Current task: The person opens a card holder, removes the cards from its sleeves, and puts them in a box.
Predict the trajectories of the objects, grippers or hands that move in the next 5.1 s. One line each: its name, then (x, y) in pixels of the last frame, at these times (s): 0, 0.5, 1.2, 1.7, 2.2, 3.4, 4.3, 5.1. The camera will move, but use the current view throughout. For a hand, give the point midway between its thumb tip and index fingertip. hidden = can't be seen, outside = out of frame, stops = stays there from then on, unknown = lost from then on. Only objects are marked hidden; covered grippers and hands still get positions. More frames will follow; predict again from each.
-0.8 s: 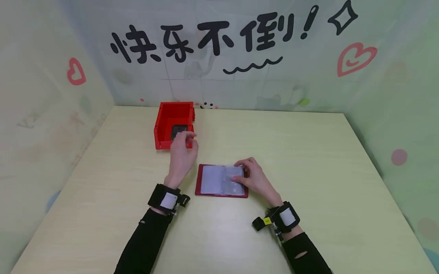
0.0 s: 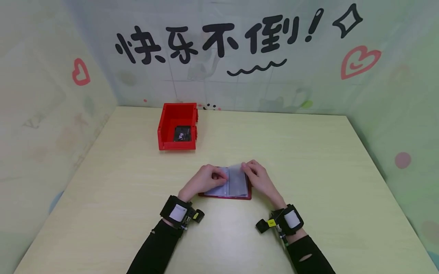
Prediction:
left hand: (224, 179) (223, 175) (220, 174) (212, 171) (215, 171) (224, 171) stops
right hand: (239, 169) (237, 168) (228, 175) (233, 174) stops

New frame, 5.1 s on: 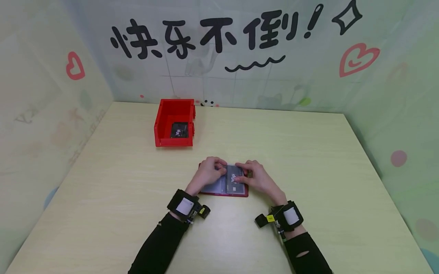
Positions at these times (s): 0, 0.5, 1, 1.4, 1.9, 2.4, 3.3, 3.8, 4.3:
black VIP card: (235, 180) (233, 179) (230, 179) (228, 179) (223, 177) (216, 174) (186, 142) (176, 128) (178, 125)
left hand: (224, 167) (224, 166) (225, 168) (225, 168) (221, 167) (213, 162) (184, 134) (172, 121) (173, 119)

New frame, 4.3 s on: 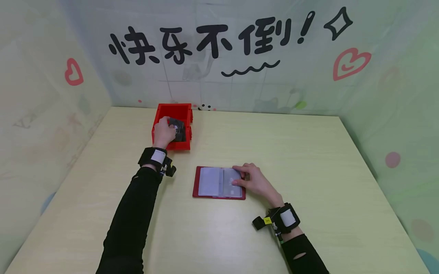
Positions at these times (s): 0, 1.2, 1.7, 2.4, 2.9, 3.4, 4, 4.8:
left hand: (171, 122) (178, 132) (207, 158) (217, 178) (213, 174) (209, 171) (208, 167) (219, 171)

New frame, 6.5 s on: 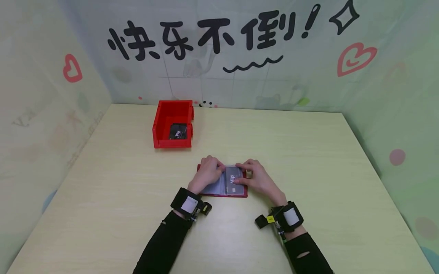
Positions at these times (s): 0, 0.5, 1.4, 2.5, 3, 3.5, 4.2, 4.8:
black VIP card: (233, 180) (229, 180) (226, 180) (224, 180) (212, 170) (197, 150) (172, 127) (177, 127)
left hand: (221, 167) (221, 166) (220, 171) (218, 173) (210, 160) (194, 140) (169, 121) (173, 122)

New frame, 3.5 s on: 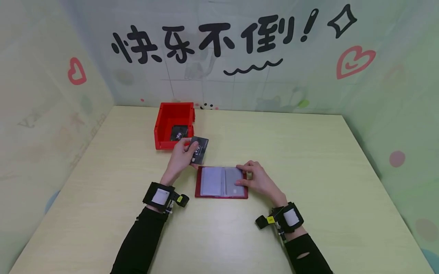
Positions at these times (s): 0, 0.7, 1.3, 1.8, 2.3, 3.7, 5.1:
black VIP card: (198, 151) (173, 128) (178, 129) (182, 133) (183, 133) (177, 133) (177, 133)
left hand: (195, 142) (171, 122) (175, 124) (178, 134) (179, 135) (219, 177) (214, 172)
right hand: (232, 174) (232, 174) (233, 174) (233, 174) (232, 174) (236, 168) (223, 176)

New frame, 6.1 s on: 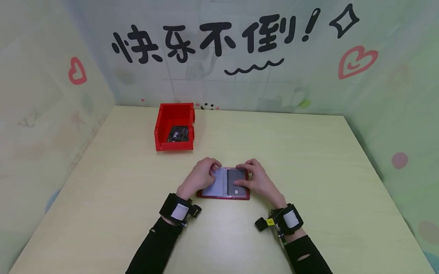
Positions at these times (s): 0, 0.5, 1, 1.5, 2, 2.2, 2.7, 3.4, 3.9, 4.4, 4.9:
plain black chip card: (236, 183) (236, 183) (236, 183) (236, 183) (236, 183) (236, 183) (235, 182) (231, 182) (228, 182) (219, 175) (200, 155)
left hand: (216, 170) (223, 172) (223, 172) (223, 173) (224, 172) (224, 172) (226, 170) (223, 168) (223, 174) (219, 165) (199, 146)

